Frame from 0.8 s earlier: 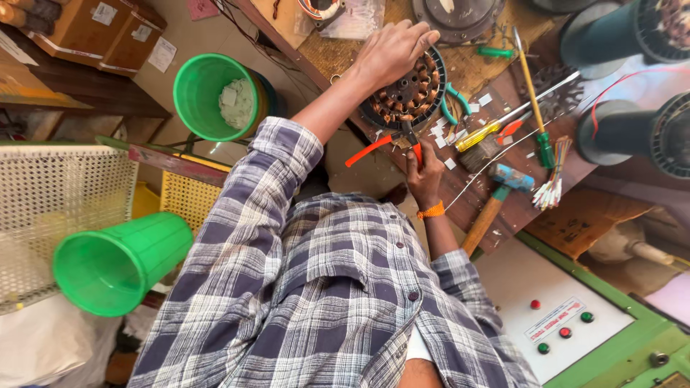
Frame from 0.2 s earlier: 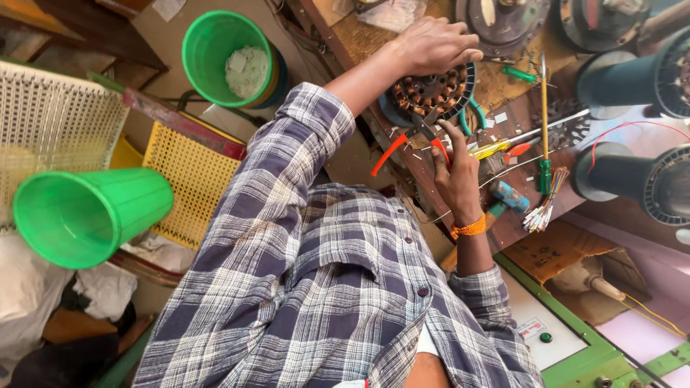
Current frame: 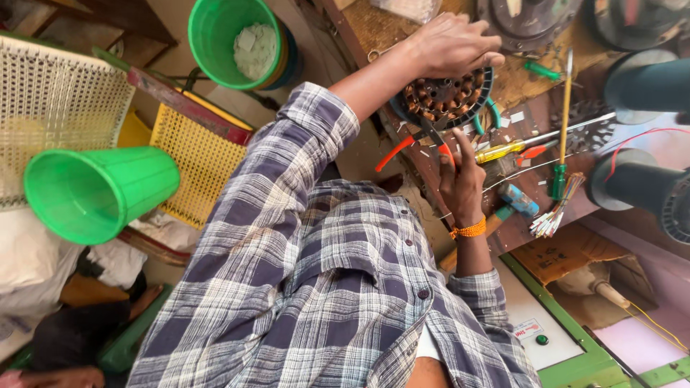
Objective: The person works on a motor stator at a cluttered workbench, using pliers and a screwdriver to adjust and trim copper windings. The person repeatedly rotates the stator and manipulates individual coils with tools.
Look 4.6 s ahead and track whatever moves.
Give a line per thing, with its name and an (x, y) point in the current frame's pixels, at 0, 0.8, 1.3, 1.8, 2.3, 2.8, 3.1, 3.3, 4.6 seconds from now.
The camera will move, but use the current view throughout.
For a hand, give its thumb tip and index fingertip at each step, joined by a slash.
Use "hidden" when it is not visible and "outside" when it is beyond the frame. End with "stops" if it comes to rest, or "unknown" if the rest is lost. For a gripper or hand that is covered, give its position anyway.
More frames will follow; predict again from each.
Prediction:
red-handled cutting pliers: (427, 135) (434, 129) (403, 115) (442, 147) (453, 163) (406, 155) (400, 150) (392, 144) (415, 154)
left hand: (499, 62)/(486, 50) (388, 165)/(386, 164) (370, 115)/(365, 104) (294, 103)/(343, 103) (238, 167)/(293, 148) (379, 169)/(389, 151) (372, 80)/(382, 87) (420, 32)/(418, 19) (478, 47)/(469, 41)
right hand: (444, 154)/(458, 129) (453, 153)/(441, 130) (404, 149)/(405, 146) (456, 188)/(444, 180) (470, 199)/(453, 196) (414, 182)/(421, 151) (413, 170)/(415, 144) (400, 160)/(405, 137) (423, 173)/(431, 152)

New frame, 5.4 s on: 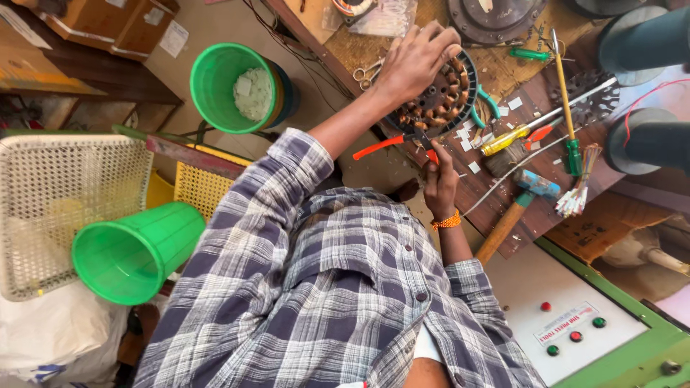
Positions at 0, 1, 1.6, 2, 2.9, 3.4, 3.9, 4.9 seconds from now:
red-handled cutting pliers: (415, 140) (426, 145) (428, 140) (427, 142) (421, 153) (422, 154) (423, 155) (408, 145)
left hand: (457, 49)/(454, 42) (465, 40)/(460, 29) (393, 175)/(390, 177) (403, 183)/(400, 183) (440, 28)/(432, 27) (404, 49)/(403, 39) (432, 33)/(436, 12) (416, 41)/(401, 13)
right hand: (433, 159)/(435, 138) (445, 160)/(440, 133) (449, 156)/(444, 131) (441, 151)/(419, 144) (416, 173)/(402, 172) (419, 162)/(413, 154) (438, 163)/(431, 139) (431, 155)/(419, 136)

